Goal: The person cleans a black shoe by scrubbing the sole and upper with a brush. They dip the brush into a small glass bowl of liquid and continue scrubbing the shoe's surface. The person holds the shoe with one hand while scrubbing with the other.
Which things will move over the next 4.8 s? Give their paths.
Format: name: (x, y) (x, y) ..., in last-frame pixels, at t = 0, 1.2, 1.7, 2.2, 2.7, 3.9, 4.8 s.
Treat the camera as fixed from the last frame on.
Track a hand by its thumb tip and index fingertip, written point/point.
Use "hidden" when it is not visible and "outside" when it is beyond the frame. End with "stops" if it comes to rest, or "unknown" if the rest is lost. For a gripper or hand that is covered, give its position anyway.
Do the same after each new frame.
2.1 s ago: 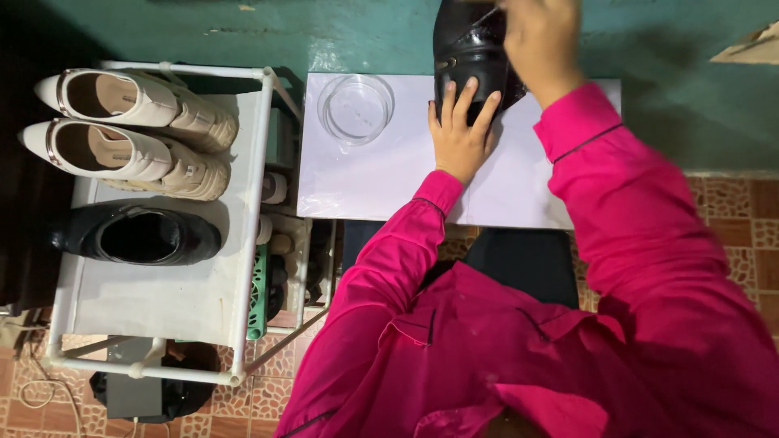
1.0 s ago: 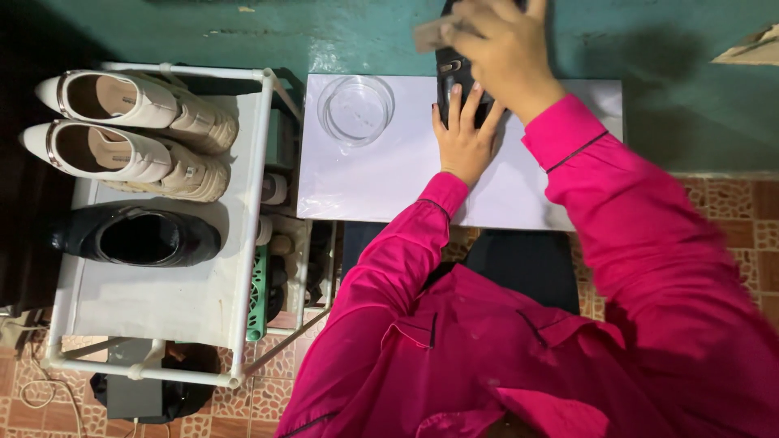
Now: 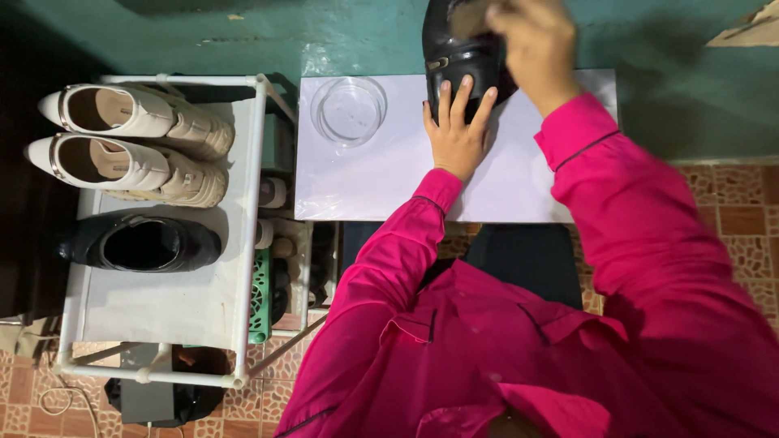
black leather ankle boot: (463, 54) (447, 50) (450, 52) (452, 14) (454, 23) (451, 21) (458, 52)
wooden shoe brush: (477, 17) (456, 19) (463, 24) (456, 39) (463, 40) (446, 43) (516, 5)
left hand: (484, 115)/(492, 89) (475, 114)/(477, 93) (486, 117)/(485, 96) (473, 118)/(476, 97) (480, 117)/(476, 90) (479, 121)/(480, 101) (486, 114)/(494, 96)
right hand: (500, 16)/(483, 19) (435, 41)/(455, 21) (484, 37)/(450, 20) (418, 61)/(448, 39) (424, 63)/(461, 35) (432, 66)/(448, 39) (477, 27)/outside

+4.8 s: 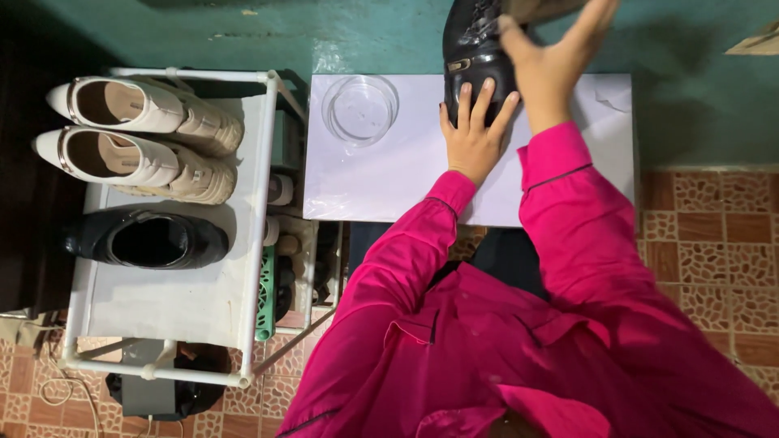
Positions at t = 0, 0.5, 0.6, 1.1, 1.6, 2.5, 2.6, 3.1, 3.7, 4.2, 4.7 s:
black leather ankle boot: (478, 54) (471, 51) (469, 52) (464, 62) (515, 31) (505, 47) (508, 48) (474, 71) (473, 43) (479, 41) (485, 52)
wooden shoe brush: (542, 7) (514, 6) (517, 3) (460, 19) (438, 41) (435, 54) (437, 49) (477, 15) (510, 24) (499, 52) hidden
left hand: (504, 117)/(513, 100) (501, 117)/(513, 101) (504, 117)/(512, 101) (500, 117)/(509, 107) (498, 126)/(504, 114) (501, 134)/(500, 110) (500, 131)/(503, 115) (506, 124)/(518, 104) (496, 129)/(513, 107) (492, 131)/(507, 117) (489, 122)/(505, 105)
right hand: (500, 28)/outside (479, 35)/outside (483, 31)/outside (447, 58)/(450, 25) (439, 81)/(435, 43) (435, 95)/(431, 65) (437, 97)/(431, 64) (464, 49)/(478, 22) (482, 64)/(505, 32) (479, 81)/(506, 45) unknown

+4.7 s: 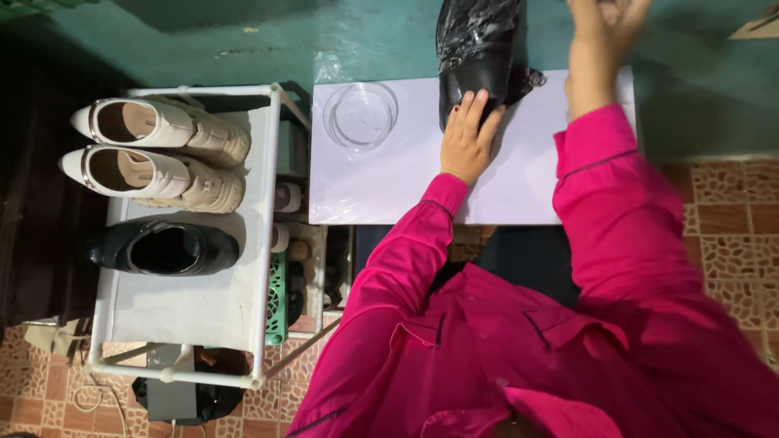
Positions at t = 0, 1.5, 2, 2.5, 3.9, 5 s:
black leather ankle boot: (477, 54) (476, 59) (471, 62) (470, 64) (462, 55) (459, 54)
wooden shoe brush: hidden (534, 26) (528, 28) (520, 30) (500, 59) (475, 61)
left hand: (486, 123)/(501, 105) (487, 121)/(492, 115) stops

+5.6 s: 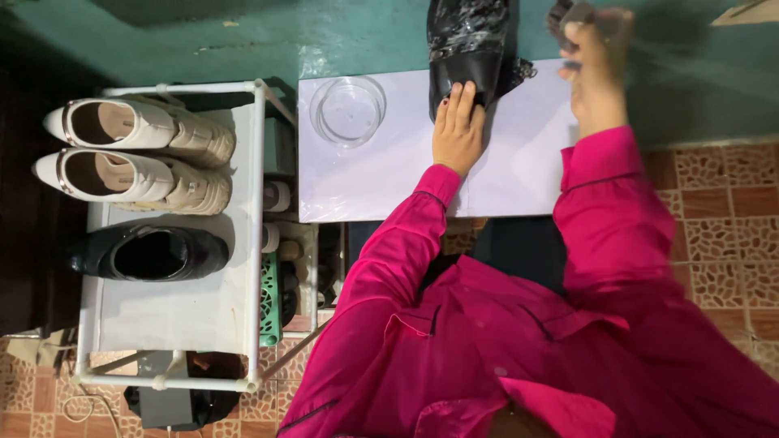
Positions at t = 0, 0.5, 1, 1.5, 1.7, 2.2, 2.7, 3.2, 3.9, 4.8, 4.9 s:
black leather ankle boot: (469, 49) (460, 51) (457, 52) (457, 50) (452, 50) (464, 58) (472, 77) (463, 62) stops
wooden shoe brush: (575, 22) (516, 46) (509, 51) (507, 39) (497, 39) (480, 31) (484, 26) (457, 37) (458, 26) (397, 68) (413, 42)
left hand: (474, 115)/(481, 109) (474, 113)/(475, 109) (474, 113)/(473, 109) (476, 112)/(475, 107) (473, 113)/(476, 108) (469, 110)/(470, 99) (474, 44)/(486, 9) (435, 57)/(458, 34) (430, 51)/(460, 29) (380, 92)/(397, 66) (391, 75)/(414, 42)
right hand: (572, 30)/(591, 17) (511, 53)/(543, 25) (504, 60)/(539, 21) (483, 53)/(510, 23) (470, 59)/(496, 18) (512, 39)/(483, 9) (512, 38)/(485, 25) (449, 135)/(457, 110) (457, 132)/(465, 130) stops

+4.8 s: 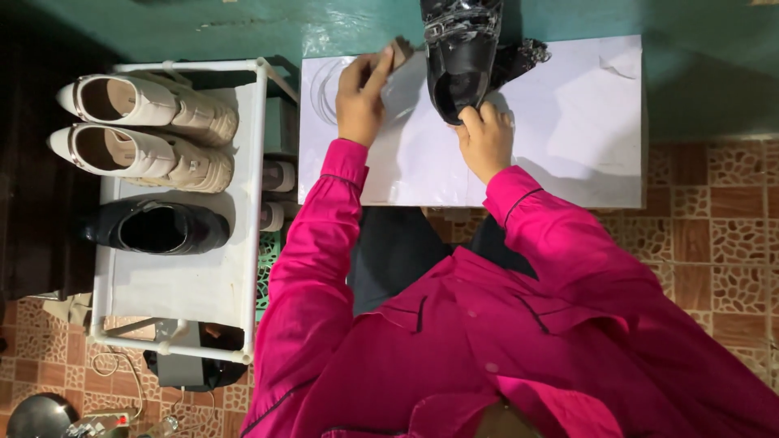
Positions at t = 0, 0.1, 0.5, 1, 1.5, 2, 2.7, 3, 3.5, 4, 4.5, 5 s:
black leather ankle boot: (464, 51) (463, 51) (468, 55) (469, 51) (492, 70) (445, 60) (461, 55) (457, 45) (475, 51) (477, 53) (488, 53) (507, 69)
wooden shoe brush: (392, 56) (406, 30) (412, 66) (427, 62) (512, 21) (419, 30) (437, 39) (384, 61) (421, 81) (421, 92) (459, 84) (514, 28)
left hand: (375, 81)/(390, 54) (385, 64)/(405, 30) (382, 93)/(410, 61) (397, 95)/(428, 59) (501, 35)/(528, 15) (384, 44)/(428, 27) (405, 73)/(443, 40) (371, 94)/(375, 47) (399, 108)/(414, 72) (394, 119)/(423, 87) (438, 98)/(466, 77) (495, 53)/(523, 29)

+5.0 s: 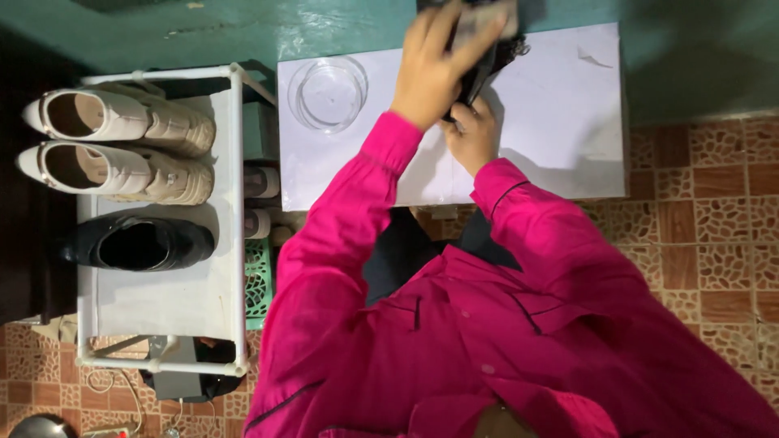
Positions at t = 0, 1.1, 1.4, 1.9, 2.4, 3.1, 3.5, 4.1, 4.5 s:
black leather ankle boot: (482, 63) (452, 63) (447, 67) (452, 64) (466, 69) (424, 37) (434, 35) (456, 45) (477, 40)
wooden shoe brush: (484, 23) (472, 32) (464, 21) (472, 13) (494, 34) (472, 37) (463, 38) (398, 36) (417, 91)
left hand: (467, 49)/(492, 24) (443, 57)/(467, 28) (439, 46)/(450, 20) (444, 39)/(458, 15) (470, 56)/(466, 48) (510, 42)/(507, 42) (520, 40)/(511, 46) (397, 51)/(381, 19) (408, 117)/(409, 82)
right hand: (443, 116)/(449, 109) (431, 119)/(449, 119) (431, 117)/(449, 119) (424, 118)/(449, 121) (425, 117)/(448, 118) (453, 115)/(447, 108) (457, 107)/(461, 105) (434, 111)/(449, 114) (444, 106)/(457, 108)

